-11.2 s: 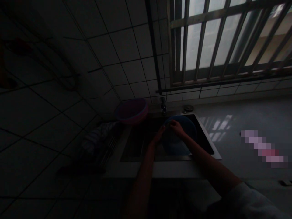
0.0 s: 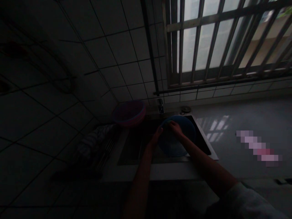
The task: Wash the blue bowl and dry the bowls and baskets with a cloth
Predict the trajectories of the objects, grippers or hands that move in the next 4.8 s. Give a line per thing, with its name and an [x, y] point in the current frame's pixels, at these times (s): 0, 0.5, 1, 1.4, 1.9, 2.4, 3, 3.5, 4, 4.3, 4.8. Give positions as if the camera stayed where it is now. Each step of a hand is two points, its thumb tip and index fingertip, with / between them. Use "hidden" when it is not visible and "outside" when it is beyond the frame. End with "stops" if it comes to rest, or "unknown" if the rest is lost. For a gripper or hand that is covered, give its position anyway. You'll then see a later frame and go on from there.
small green sponge: [167, 125] [167, 125] [171, 123] [160, 136] [161, 140] [161, 140] [160, 139] [162, 138] [165, 126] [162, 131] [162, 130]
left hand: [162, 128]/[164, 125] [162, 128]/[165, 126] [167, 132]/[164, 127] [162, 128]/[164, 132] unknown
right hand: [167, 124]/[166, 126] [165, 125]/[165, 128] [168, 124]/[167, 126] [161, 136]/[160, 134] [161, 143]/[159, 142] [160, 139]/[162, 141] [159, 141]/[160, 142] [160, 139]/[162, 140] [163, 129]/[163, 130] [161, 133]/[161, 134] [162, 131]/[161, 131]

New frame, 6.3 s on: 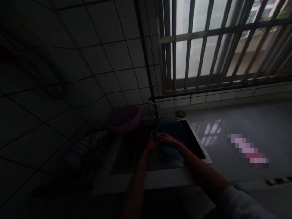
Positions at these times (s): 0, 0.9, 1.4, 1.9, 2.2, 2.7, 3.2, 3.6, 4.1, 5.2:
small green sponge: [158, 136] [161, 131] [159, 136] [161, 134] [162, 133] [158, 140] [157, 144] [159, 141] [159, 139] [158, 136]
left hand: [164, 140]/[157, 130] [158, 134]/[160, 130] [160, 135]/[159, 130] [159, 135]/[159, 131] [160, 135]/[159, 130] [159, 135]/[158, 131] [157, 135]/[160, 133] stops
right hand: [157, 136]/[156, 137] [160, 134]/[159, 136] [160, 140]/[158, 139] [160, 135]/[159, 135] [160, 135]/[159, 136] [156, 142]/[155, 142] [157, 147]/[156, 145] [159, 141]/[158, 140] stops

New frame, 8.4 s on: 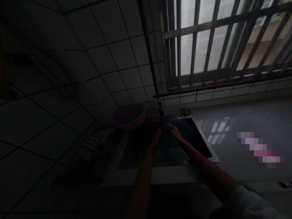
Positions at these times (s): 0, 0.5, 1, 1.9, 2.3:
small green sponge: [167, 127] [166, 128] [166, 133] [166, 128] [162, 131]

